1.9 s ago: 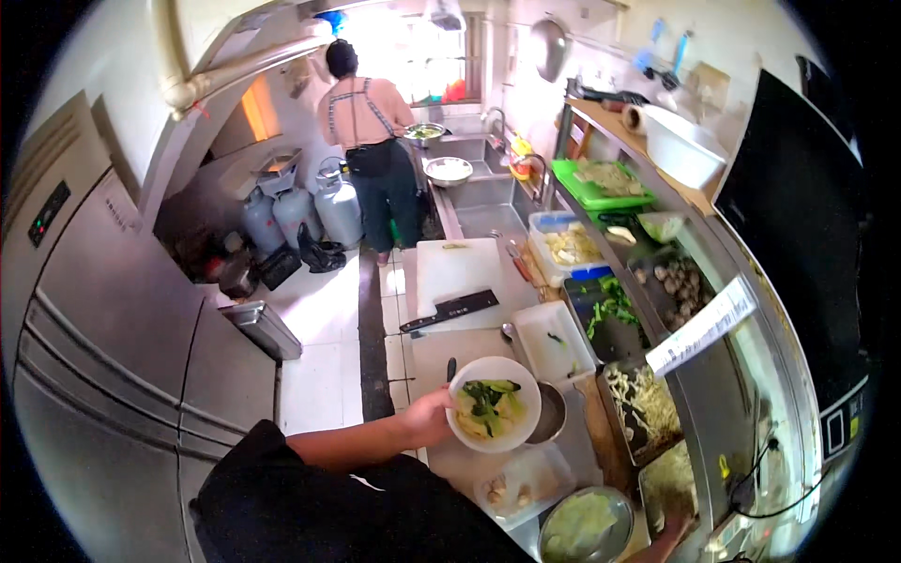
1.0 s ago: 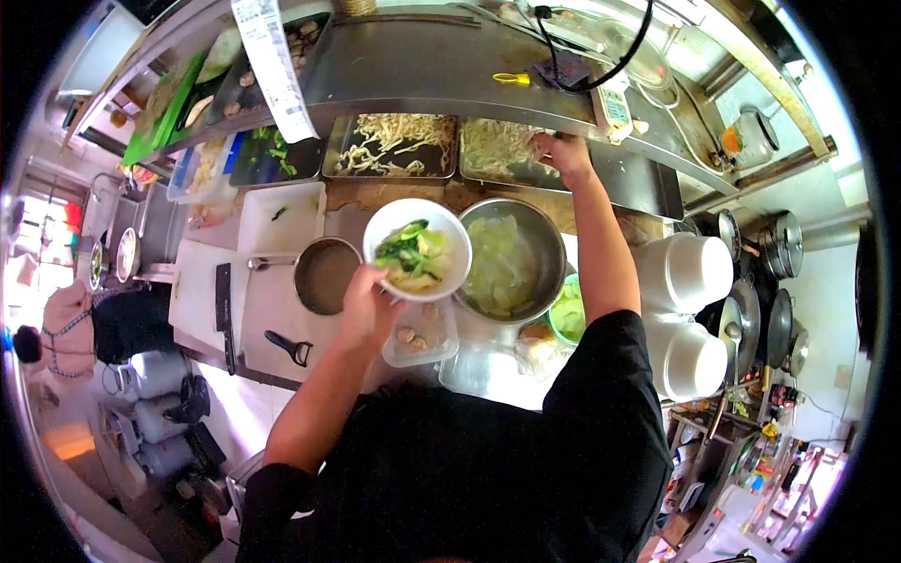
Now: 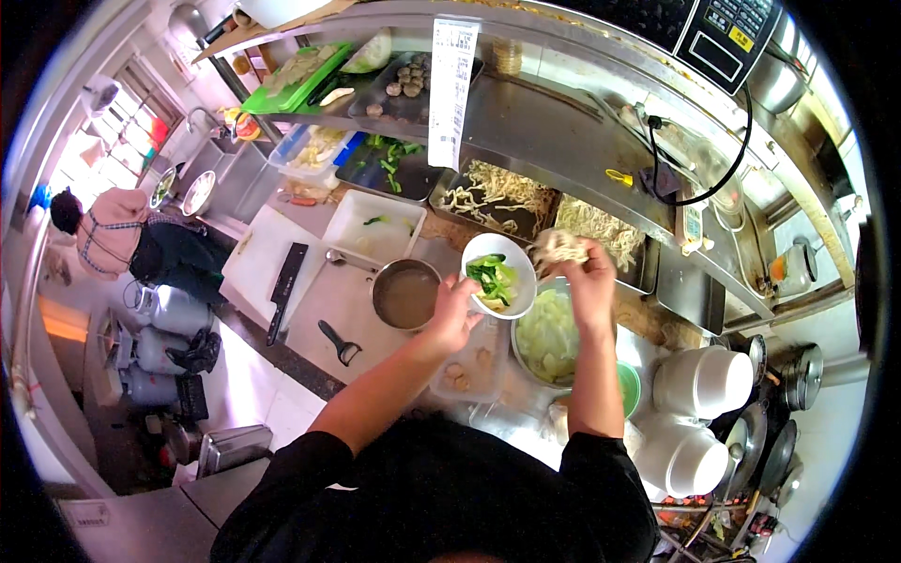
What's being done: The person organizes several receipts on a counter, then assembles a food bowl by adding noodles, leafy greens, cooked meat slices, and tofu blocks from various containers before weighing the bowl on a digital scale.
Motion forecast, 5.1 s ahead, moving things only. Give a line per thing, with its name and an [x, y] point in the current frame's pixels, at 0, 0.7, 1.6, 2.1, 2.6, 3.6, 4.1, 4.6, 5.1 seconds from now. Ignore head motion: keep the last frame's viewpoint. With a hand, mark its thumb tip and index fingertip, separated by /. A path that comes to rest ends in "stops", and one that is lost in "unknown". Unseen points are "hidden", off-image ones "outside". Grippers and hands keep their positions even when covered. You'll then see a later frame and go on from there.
white plastic bowl: [498, 276] [461, 310] [455, 333] [465, 336] [461, 336] [465, 345] [474, 349] [471, 348] [467, 340]
handful of pale noodles: [559, 249] [459, 312] [436, 332] [461, 346] [454, 346] [461, 355] [468, 357] [463, 358] [449, 343]
pale green vegetable slices: hidden hidden hidden hidden hidden [555, 313] [566, 320] [480, 326] [470, 342]
left hand: [474, 286]/[473, 276] [426, 328]/[441, 300] [415, 349]/[432, 329] [425, 350]/[442, 325] [422, 350]/[439, 328] [426, 352]/[446, 330] [437, 356]/[452, 333] [433, 359]/[450, 333] [427, 353]/[448, 330]
right hand: [564, 257]/[565, 242] [485, 300]/[485, 283] [441, 363]/[439, 350] [548, 337]/[565, 303] [568, 323]/[570, 323] [547, 328]/[553, 309] [556, 333]/[557, 317] [491, 334]/[491, 327] [466, 365]/[468, 345]

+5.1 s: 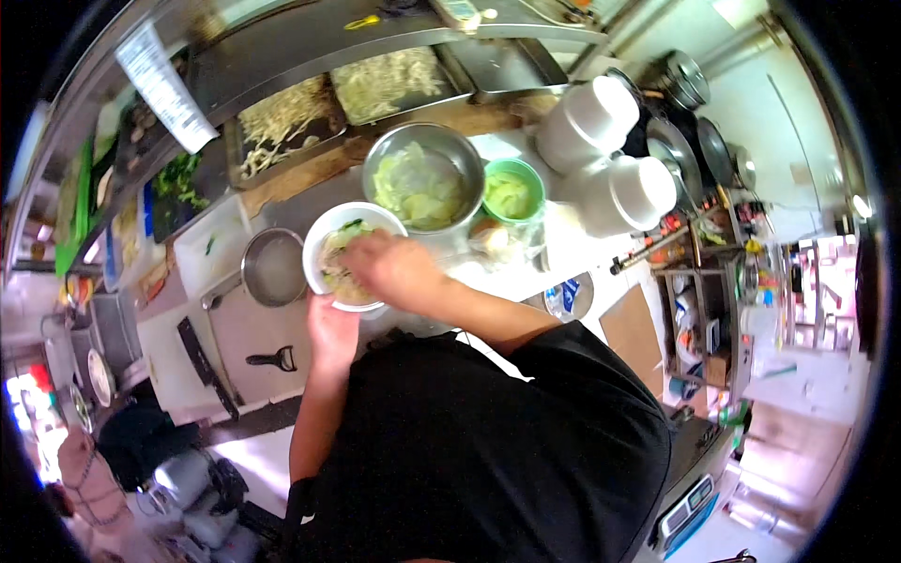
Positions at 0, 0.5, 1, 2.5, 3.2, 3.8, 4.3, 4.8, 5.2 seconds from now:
white plastic bowl: [352, 255] [367, 255] [370, 258] [369, 263] [364, 269] [363, 270] [350, 274] [253, 314] [177, 363]
handful of pale noodles: [341, 270] [356, 265] [364, 269] [368, 274] [368, 279] [369, 281] [347, 290] [268, 331] [184, 378]
pale green vegetable slices: [352, 253] [378, 263] [385, 250] [376, 249] [367, 255] [369, 255] [360, 267] [259, 314] hidden
small golden tofu cubes: hidden hidden hidden hidden hidden hidden [387, 182] [233, 324] [167, 367]
left hand: [330, 295]/[332, 262] [341, 291]/[344, 262] [344, 295]/[344, 260] [342, 299]/[340, 277] [339, 306]/[347, 288] [340, 310]/[343, 286] [333, 318]/[332, 289] [246, 357]/[246, 323] [177, 395]/[175, 373]
right hand: [367, 274]/[353, 257] [398, 271]/[376, 264] [433, 225]/[422, 214] [505, 62]/[504, 54] [485, 53]/[489, 48] [508, 29]/[500, 28] [387, 191]/[369, 173] [208, 267]/[197, 256] [79, 206]/[67, 192]

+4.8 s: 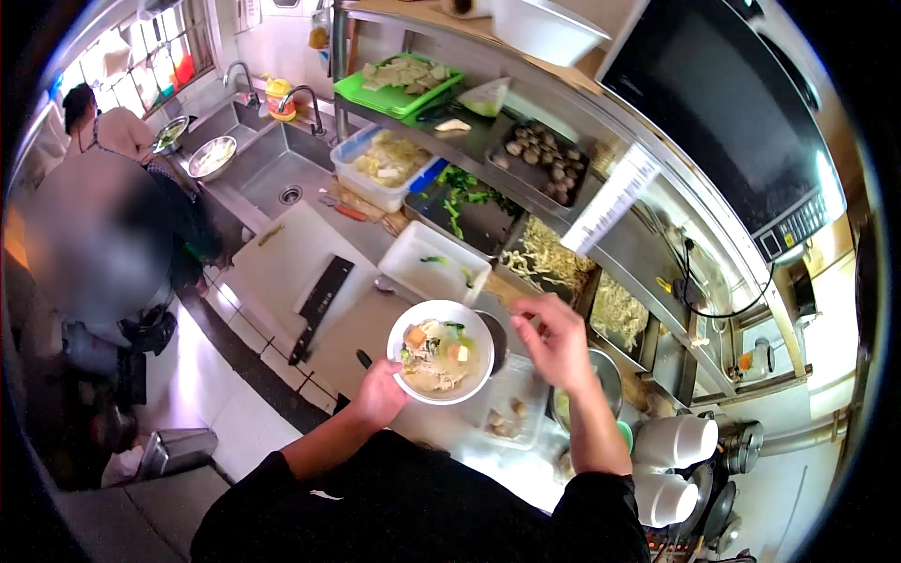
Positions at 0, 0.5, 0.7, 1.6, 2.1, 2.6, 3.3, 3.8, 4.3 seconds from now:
white plastic bowl: [441, 352] [312, 275] [279, 265] [306, 242] [351, 277] [373, 309] [383, 314] [376, 300] [384, 319]
handful of pale noodles: [435, 373] [301, 290] [272, 277] [297, 254] [342, 292] [361, 329] hidden hidden hidden
small golden tofu cubes: [417, 336] [297, 264] [266, 258] [293, 233] [335, 262] [354, 291] [365, 294] [361, 283] [371, 298]
white tofu slices: hidden hidden [437, 93] [439, 92] [388, 252] [401, 299] [396, 315] [374, 309] [374, 321]
left hand: [401, 366]/[419, 346] [280, 288]/[292, 273] [250, 279]/[264, 265] [274, 250]/[290, 243] [316, 282]/[332, 272] [338, 312]/[353, 300] [345, 319]/[361, 299] [338, 304]/[358, 289] [345, 315]/[368, 304]
right hand: [520, 320]/[520, 304] [422, 99]/[427, 77] [421, 69]/[433, 54] [423, 86]/[436, 80] [371, 234]/[383, 224] [399, 288]/[418, 276] [410, 306]/[427, 302] [385, 320]/[389, 310] [368, 339]/[374, 332]

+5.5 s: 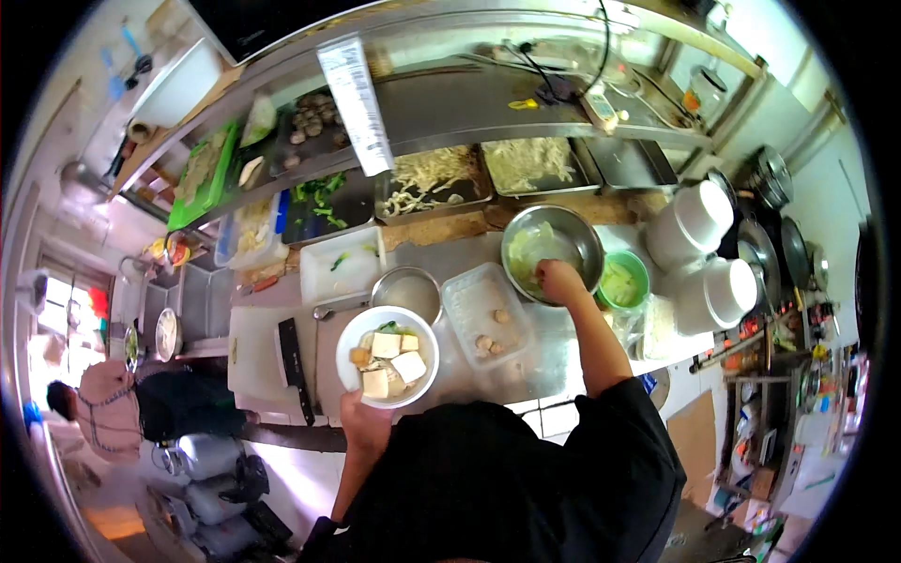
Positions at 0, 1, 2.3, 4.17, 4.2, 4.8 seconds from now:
white plastic bowl: [387, 356] [408, 344] [563, 443] hidden hidden hidden
long paper receipt: [356, 106] [356, 106] [357, 105] [764, 535] [763, 536] hidden
small golden tofu cubes: [360, 356] [378, 341] [555, 417] hidden hidden hidden
white tofu slices: [391, 363] [409, 352] [555, 450] hidden hidden hidden
left hand: [365, 389]/[379, 363] [373, 376]/[381, 349] [375, 115]/[368, 101] [752, 535]/[749, 534] [752, 536]/[749, 535] outside
right hand: [544, 280]/[544, 276] [455, 335]/[463, 336] [554, 493]/[552, 473] outside outside outside

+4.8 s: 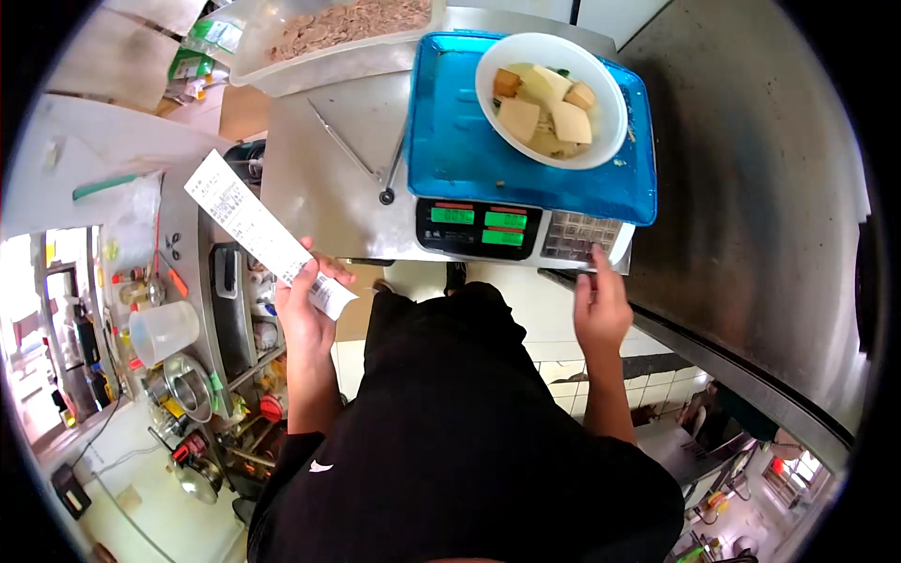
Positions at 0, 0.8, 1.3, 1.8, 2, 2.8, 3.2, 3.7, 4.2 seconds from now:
long paper receipt: [268, 234] [176, 237] [171, 220] [185, 195] [194, 198] [192, 224] [180, 240] [167, 300] [167, 252]
handful of cooked meat slices: hidden [386, 34] [419, 24] outside outside [555, 102] stops
left hand: [311, 263]/[310, 239] [200, 252]/[204, 239] [192, 233]/[197, 222] [208, 214]/[214, 198] [216, 215]/[224, 199] [215, 242]/[221, 223] [205, 256]/[210, 240] [190, 303]/[192, 292] [189, 265]/[193, 251]
right hand: [592, 279]/[605, 247] [387, 61]/[418, 24] [432, 34]/[439, 27] outside outside [627, 29]/[622, 23] [369, 7]/outside [317, 51]/[318, 37] [325, 1]/outside

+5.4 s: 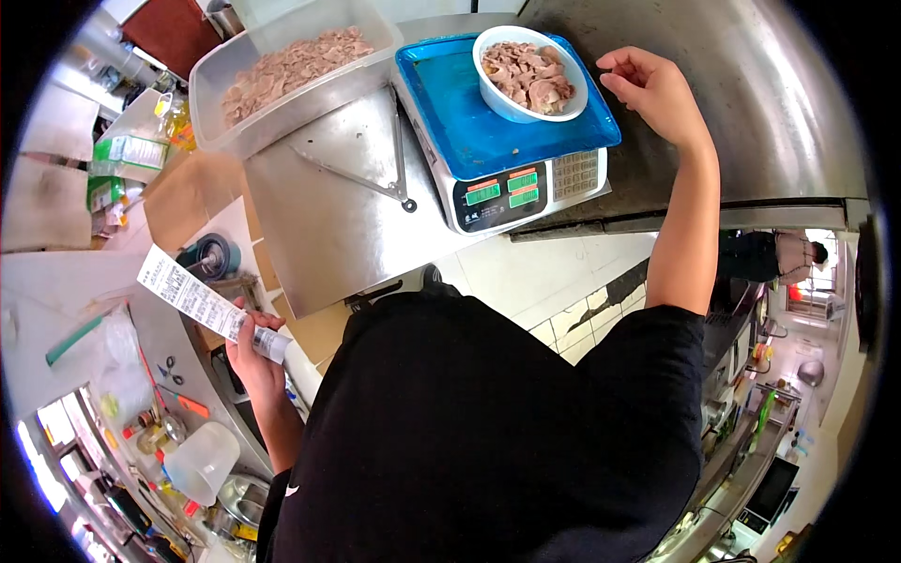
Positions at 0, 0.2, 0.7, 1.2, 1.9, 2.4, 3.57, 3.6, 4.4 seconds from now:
white plastic bowl: [529, 75] [529, 75] [533, 75] [258, 202] [140, 225] [110, 167] [166, 38] [167, 37] [205, 9]
long paper receipt: [211, 304] [217, 298] [249, 291] [186, 326] [115, 267] [82, 175] [150, 39] [150, 38] [187, 15]
handful of cooked meat slices: [528, 77] [528, 77] [537, 72] [256, 202] [140, 225] [111, 167] [167, 38] [168, 37] [205, 9]
long steel ladle: hidden hidden hidden hidden hidden hidden [246, 3] [246, 1] outside
left hand: [249, 317]/[244, 297] [256, 314]/[250, 293] [287, 312]/[280, 286] [213, 342]/[211, 317] [133, 273]/[139, 269] [86, 186]/[107, 173] [148, 41]/[161, 44] [149, 40]/[162, 43] [193, 14]/[199, 17]
right hand: [608, 77]/[604, 67] [610, 82]/[612, 81] [590, 86]/[572, 83] [351, 199]/[346, 178] [165, 227]/[170, 227] [117, 139]/[123, 135] [244, 11]/[241, 11] [244, 9]/[241, 10] outside

